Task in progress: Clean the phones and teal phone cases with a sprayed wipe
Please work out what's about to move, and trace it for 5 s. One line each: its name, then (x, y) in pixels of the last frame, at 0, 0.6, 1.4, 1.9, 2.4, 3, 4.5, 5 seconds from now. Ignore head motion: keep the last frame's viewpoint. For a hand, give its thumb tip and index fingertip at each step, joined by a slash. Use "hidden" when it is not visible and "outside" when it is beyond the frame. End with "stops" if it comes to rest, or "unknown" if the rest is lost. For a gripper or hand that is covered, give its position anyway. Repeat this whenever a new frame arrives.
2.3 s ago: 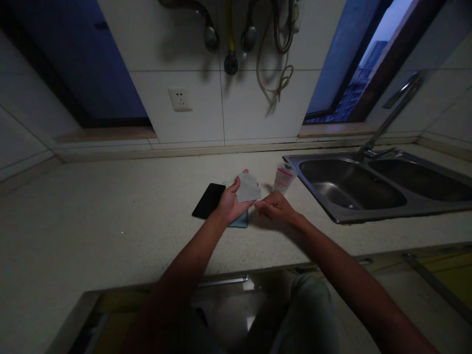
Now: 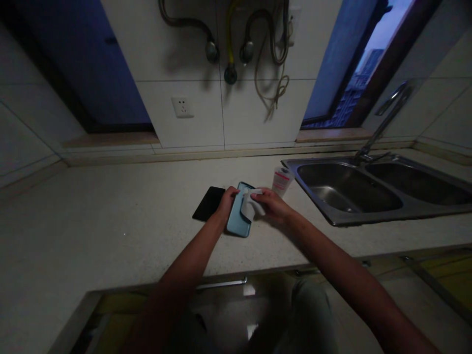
white wipe: (251, 203) (247, 189) (246, 190) (234, 211) (239, 204) (243, 188) (240, 204) (238, 201)
teal cartoon phone case: (240, 210) (246, 212) (246, 218) (232, 197) (228, 194) (241, 212) (235, 206) (237, 208)
left hand: (240, 189)/(245, 190) (236, 183)/(254, 184) (238, 184)/(253, 185) (216, 179)/(236, 176) (208, 179)/(226, 174) (231, 183)/(246, 182) (223, 180)/(241, 182) (228, 182)/(241, 184)
right hand: (251, 195)/(251, 196) (245, 205)/(237, 195) (241, 207)/(233, 195) (238, 229)/(231, 228) (242, 209)/(243, 209) (239, 207)/(238, 190) (244, 209)/(237, 203) (242, 210)/(235, 208)

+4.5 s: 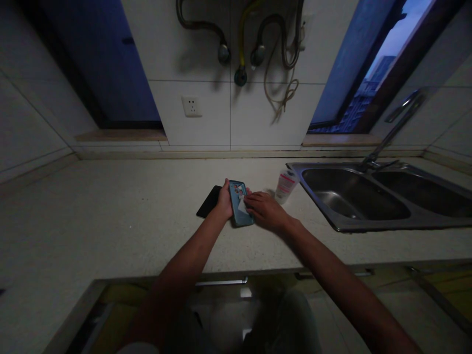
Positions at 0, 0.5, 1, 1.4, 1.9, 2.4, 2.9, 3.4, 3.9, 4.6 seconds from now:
white wipe: (243, 204) (242, 201) (258, 190) (260, 190) (242, 193) (237, 206) (231, 216) (241, 210) (242, 204) (252, 187)
teal cartoon phone case: (240, 205) (242, 207) (248, 207) (246, 205) (247, 214) (237, 198) (234, 196) (232, 194) (233, 196) (249, 211)
left hand: (228, 180)/(246, 183) (232, 181)/(245, 184) (247, 184)/(243, 185) (241, 184)/(246, 183) (238, 182)/(251, 184) (224, 180)/(244, 182) (213, 178)/(232, 175) (212, 180)/(229, 175) (213, 180)/(231, 177) (239, 183)/(256, 186)
right hand: (247, 209)/(241, 202) (246, 210)/(239, 208) (255, 189)/(253, 190) (251, 193)/(252, 193) (243, 209)/(239, 191) (238, 224)/(232, 204) (238, 233)/(230, 229) (247, 210)/(248, 215) (247, 205)/(243, 196) (258, 187)/(254, 189)

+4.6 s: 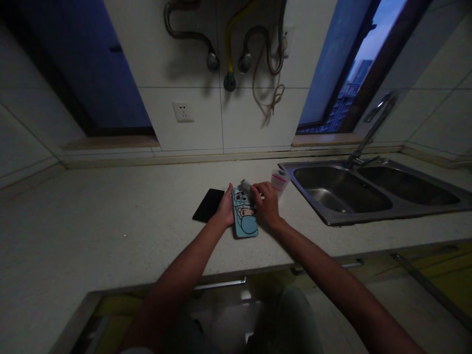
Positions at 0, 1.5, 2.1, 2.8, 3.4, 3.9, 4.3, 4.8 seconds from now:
white wipe: (246, 188) (245, 188) (246, 188) (251, 185) (240, 189) (233, 208) (248, 197) (242, 191)
left hand: (234, 185)/(250, 187) (233, 185)/(253, 189) (234, 182)/(250, 189) (231, 180)/(251, 187) (232, 183)/(253, 188) (225, 180)/(244, 183) (226, 180)/(245, 181) (235, 183)/(243, 192)
right hand: (252, 188)/(248, 190) (249, 189)/(246, 187) (248, 191)/(243, 188) (255, 188)/(249, 185) (246, 201)/(236, 196) (243, 213)/(234, 215) (247, 202)/(241, 200) (246, 196)/(239, 188)

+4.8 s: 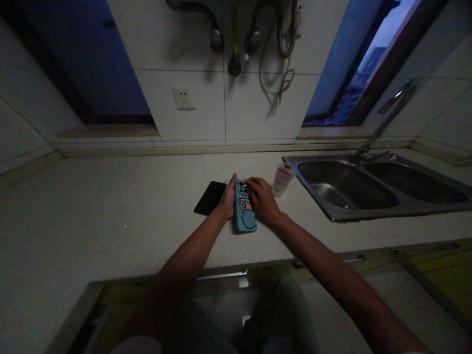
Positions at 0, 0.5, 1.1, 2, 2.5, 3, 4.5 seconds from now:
white wipe: (246, 184) (240, 187) (241, 210) (257, 193) (262, 188) (258, 191) (256, 183)
teal cartoon phone case: (245, 206) (249, 214) (235, 196) (239, 200) (247, 193) (241, 193) (245, 201)
left hand: (238, 175)/(247, 185) (231, 175)/(253, 182) (218, 175)/(234, 181) (223, 176)/(240, 173) (233, 175)/(234, 176) (251, 183)/(249, 183) (240, 177)/(245, 189)
right hand: (249, 189)/(242, 181) (246, 197)/(236, 191) (245, 212)/(240, 219) (252, 192)/(248, 192) (249, 187)/(252, 183) (247, 192)/(248, 184) (258, 186)/(254, 182)

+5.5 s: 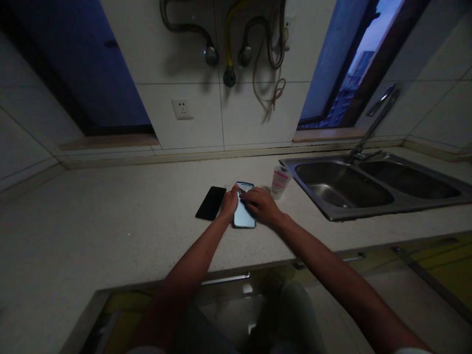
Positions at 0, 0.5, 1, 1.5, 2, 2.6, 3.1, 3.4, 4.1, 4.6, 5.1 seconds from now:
white wipe: (243, 193) (247, 189) (248, 190) (244, 188) (249, 188) (251, 194) (248, 194) (247, 195) (233, 185) (225, 222) (224, 181)
teal cartoon phone case: (245, 207) (247, 208) (246, 205) (247, 202) (244, 211) (238, 215) stops
phone with black screen and white back: (211, 203) (211, 203) (211, 203) (211, 203) (211, 203) (217, 197) (213, 201) (221, 200) (232, 206) (227, 199) (227, 205)
left hand: (238, 184)/(241, 196) (240, 185)/(241, 199) (237, 185)/(241, 198) (239, 186)/(243, 200) (238, 194)/(237, 199) (224, 199)/(211, 193) (220, 186)/(216, 192) (206, 183)/(223, 186) (212, 183)/(237, 186) (207, 184)/(233, 187) (209, 182)/(232, 184)
right hand: (246, 202)/(239, 200) (247, 193)/(244, 191) (247, 194)/(245, 195) (246, 195)/(238, 193) (257, 189)/(249, 184) (255, 184)/(253, 184) (251, 186)/(251, 185) (250, 188)/(251, 186) (233, 194)/(227, 183) (240, 231)/(226, 230) (233, 188)/(225, 187)

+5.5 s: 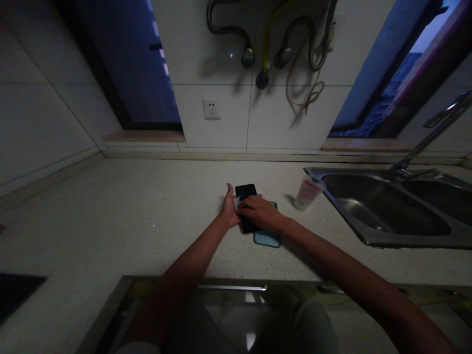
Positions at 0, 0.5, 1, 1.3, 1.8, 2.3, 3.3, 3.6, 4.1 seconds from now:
white wipe: (237, 204) (249, 188) (245, 188) (235, 201) (243, 210) (248, 203) (252, 206) (254, 199) (252, 197)
phone with black screen and white back: (249, 207) (248, 207) (253, 214) (246, 201) (235, 192) (233, 196) (245, 214) (247, 221) (246, 224)
left hand: (230, 184)/(255, 189) (230, 183)/(253, 185) (234, 185)/(256, 186) (227, 183)/(253, 186) (218, 182)/(232, 177) (214, 182)/(230, 177) (247, 190)/(254, 199) (247, 187)/(263, 204) (251, 188)/(267, 204)
right hand: (242, 213)/(237, 214) (255, 199)/(250, 200) (246, 203)/(238, 194) (243, 220)/(235, 215) (251, 215)/(247, 216) (253, 210)/(248, 200) (253, 201)/(251, 200) (257, 194)/(258, 197) (257, 200)/(251, 193)

